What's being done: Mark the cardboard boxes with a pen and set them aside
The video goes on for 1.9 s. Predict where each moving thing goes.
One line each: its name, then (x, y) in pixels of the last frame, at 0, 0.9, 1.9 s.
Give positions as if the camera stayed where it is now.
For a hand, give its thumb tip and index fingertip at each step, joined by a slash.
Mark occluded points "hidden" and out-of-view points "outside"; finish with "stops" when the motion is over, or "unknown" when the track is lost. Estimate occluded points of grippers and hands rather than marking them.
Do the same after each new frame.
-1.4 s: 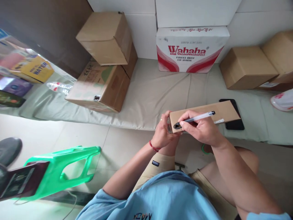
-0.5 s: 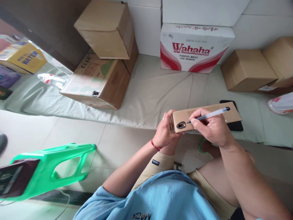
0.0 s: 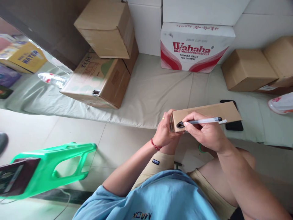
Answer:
black and clear pen: (201, 121) (205, 123) (273, 144)
right hand: (185, 123)/(184, 126) (187, 126)/(188, 130) (255, 136)/(253, 139)

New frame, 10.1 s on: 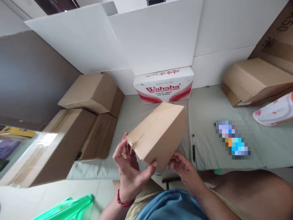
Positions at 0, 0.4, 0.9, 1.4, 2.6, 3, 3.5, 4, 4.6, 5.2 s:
small cardboard box with corner hole: (158, 134) (165, 145) (156, 161) (174, 168) (185, 159) (182, 158) (194, 152) (187, 172) (180, 170) (173, 166)
left hand: (157, 160)/(128, 139) (155, 174)/(131, 144) (121, 172)/(124, 164) (140, 162)/(152, 163) (143, 169)/(145, 177) (151, 167)/(152, 161) (153, 190)/(159, 167) (139, 180)/(145, 162) (143, 175)/(140, 165) (141, 166)/(138, 160)
right hand: (171, 163)/(167, 155) (197, 162)/(195, 161) (201, 176)/(197, 158) (209, 186)/(210, 165) (220, 181)/(209, 165) (210, 170)/(207, 158) (231, 162)/(222, 169) (228, 189)/(220, 166) (220, 188)/(212, 165) (194, 206)/(188, 196)

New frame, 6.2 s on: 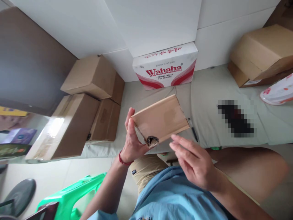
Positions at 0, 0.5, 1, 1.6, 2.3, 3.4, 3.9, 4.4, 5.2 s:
small cardboard box with corner hole: (160, 120) (171, 99) (189, 94) (189, 96) stops
black and clear pen: (193, 130) (192, 127) (240, 133) (195, 130) (194, 128) (201, 130) (199, 132) (197, 132) (201, 127)
left hand: (159, 148)/(133, 117) (168, 124)/(149, 95) (184, 116)/(167, 85) (184, 114)/(172, 87) (182, 113)/(173, 89) (184, 117)/(173, 90) (182, 115)/(174, 91) (183, 116)/(174, 91) (181, 114)/(174, 91)
right hand: (181, 153)/(170, 144) (194, 133)/(197, 133) (223, 121)/(222, 122) (182, 121)/(181, 119) (182, 119)/(180, 117) (188, 120)/(187, 120) (185, 122)/(184, 124) (184, 123)/(182, 122) (219, 123)/(231, 114)

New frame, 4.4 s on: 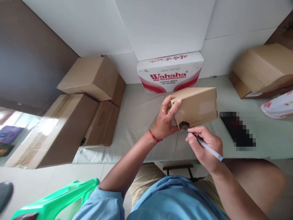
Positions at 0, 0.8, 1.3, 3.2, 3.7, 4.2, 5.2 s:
small cardboard box with corner hole: (194, 108) (201, 108) (203, 109) (117, 92) hidden hidden (75, 51)
black and clear pen: (204, 145) (203, 136) stops
black smartphone: (238, 130) (237, 127) (236, 131) (262, 145) (261, 141) (255, 133) (240, 128)
left hand: (187, 125)/(181, 100) (184, 123)/(181, 100) (185, 123)/(182, 99) (96, 114)/(103, 107) unknown
right hand: (189, 134)/(188, 133) (221, 133)/(233, 125) (226, 133)/(244, 131) (239, 146)/(264, 145) (237, 142)/(259, 141) (234, 138)/(253, 133) (241, 68)/(250, 71)

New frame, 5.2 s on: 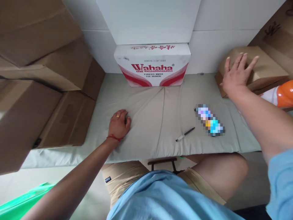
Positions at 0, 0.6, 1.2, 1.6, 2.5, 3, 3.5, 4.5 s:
plain brown cardboard box: (254, 68) (241, 69) (191, 117) (172, 130) (134, 121) (160, 120) (147, 113) (174, 127)
black and clear pen: (185, 134) (185, 134) hidden hidden (184, 133) (223, 157) (227, 160) (234, 165)
left hand: (129, 117)/(129, 112) (129, 118)/(130, 113) (148, 128)/(139, 106) (147, 154)/(131, 108) (102, 138)/(123, 129) (129, 133)/(133, 126) (126, 133)/(140, 125) (128, 141)/(140, 136)
right hand: (226, 68)/(233, 72) (225, 66)/(230, 79) (195, 133)/(191, 132) (166, 149)/(158, 148) (191, 138)/(190, 137) (212, 146)/(215, 148) unknown

